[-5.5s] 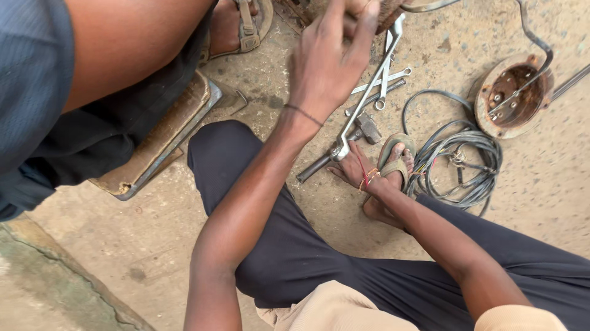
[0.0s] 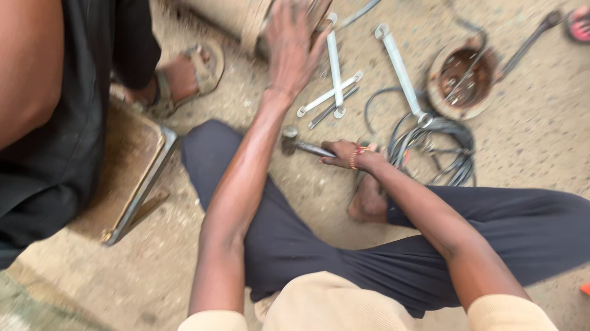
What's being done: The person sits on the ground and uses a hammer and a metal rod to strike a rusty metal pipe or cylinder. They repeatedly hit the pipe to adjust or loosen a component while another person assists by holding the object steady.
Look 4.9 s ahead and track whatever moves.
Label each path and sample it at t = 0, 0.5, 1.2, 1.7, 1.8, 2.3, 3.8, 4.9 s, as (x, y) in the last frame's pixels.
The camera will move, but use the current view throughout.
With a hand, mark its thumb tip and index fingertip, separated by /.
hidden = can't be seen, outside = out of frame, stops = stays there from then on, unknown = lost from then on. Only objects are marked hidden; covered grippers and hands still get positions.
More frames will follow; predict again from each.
metal-handled hammer: (306, 146) (339, 128) stops
long offset ring spanner: (402, 75) (402, 75) hidden hidden hidden hidden outside outside
long grey electrical cable: (431, 152) (431, 152) outside (389, 96) stops
left hand: (337, 22)/outside (332, 33)/outside (322, 25)/outside (316, 6)/outside (317, 6)/outside (333, 8)/outside (336, 34)/(280, 3) (327, 38)/(276, 14)
right hand: (318, 158)/(322, 149) (335, 97)/(332, 83) outside outside outside outside (365, 17)/(353, 11) (346, 19)/(345, 7)

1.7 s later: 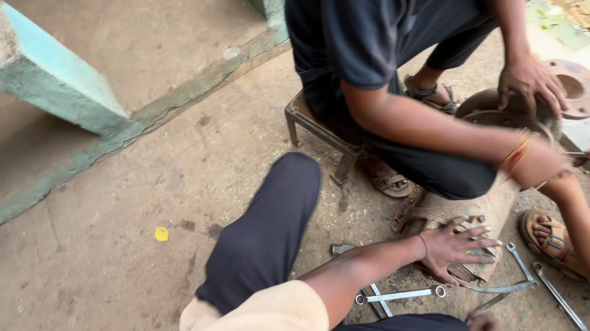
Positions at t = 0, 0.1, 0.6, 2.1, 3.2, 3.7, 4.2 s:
metal-handled hammer: (345, 250) (345, 250) (345, 250) (345, 250) (345, 250) (334, 275) (343, 273)
long offset ring spanner: hidden hidden hidden outside (468, 308) outside outside
left hand: (453, 288)/(494, 262) (453, 289)/(493, 263) (454, 303)/(514, 270) (430, 302)/(450, 243) (425, 293)/(441, 240) (431, 294)/(499, 250) (415, 279)/(487, 253)
right hand: (560, 145)/(544, 141) (568, 142)/(553, 138) outside outside/(455, 324) (446, 313)/(457, 312) (334, 266)/(354, 270) (373, 284)/(350, 274)

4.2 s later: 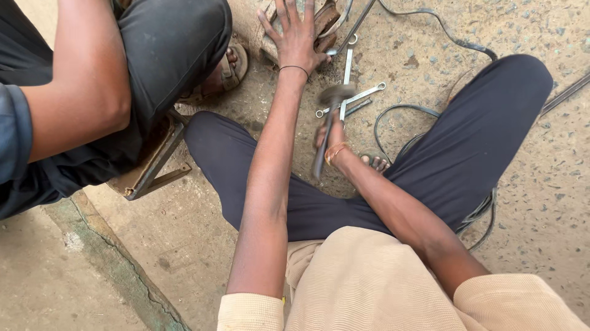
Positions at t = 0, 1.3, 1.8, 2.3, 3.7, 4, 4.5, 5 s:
metal-handled hammer: (328, 124) (330, 102) (329, 100) (354, 103) (414, 41) outside (392, 41) (399, 31)
left hand: (335, 55)/outside (332, 37)/outside (343, 34)/outside (347, 32)/outside (343, 33)/outside (351, 33)/outside (351, 32)/outside (355, 26)/outside
right hand: (338, 98)/(327, 120) (352, 81)/(331, 100) (355, 69)/(337, 92) (360, 72)/(362, 89) (394, 48)/(393, 57) (446, 14)/(450, 22) (399, 52)/(414, 40) (410, 46)/(424, 36)

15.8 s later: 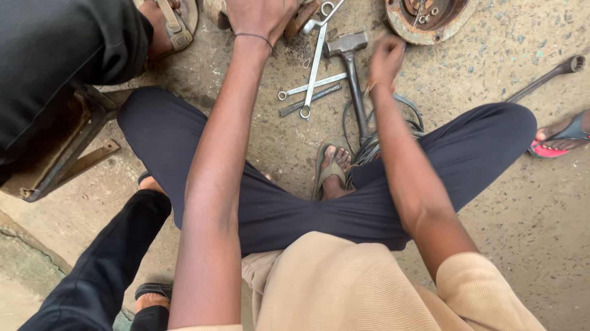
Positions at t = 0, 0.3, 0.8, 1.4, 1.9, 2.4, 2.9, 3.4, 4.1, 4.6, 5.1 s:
metal-handled hammer: (351, 74) (351, 74) (351, 74) (351, 74) (369, 61) outside outside outside outside outside outside
long offset ring spanner: (332, 11) (342, 4) outside outside stops

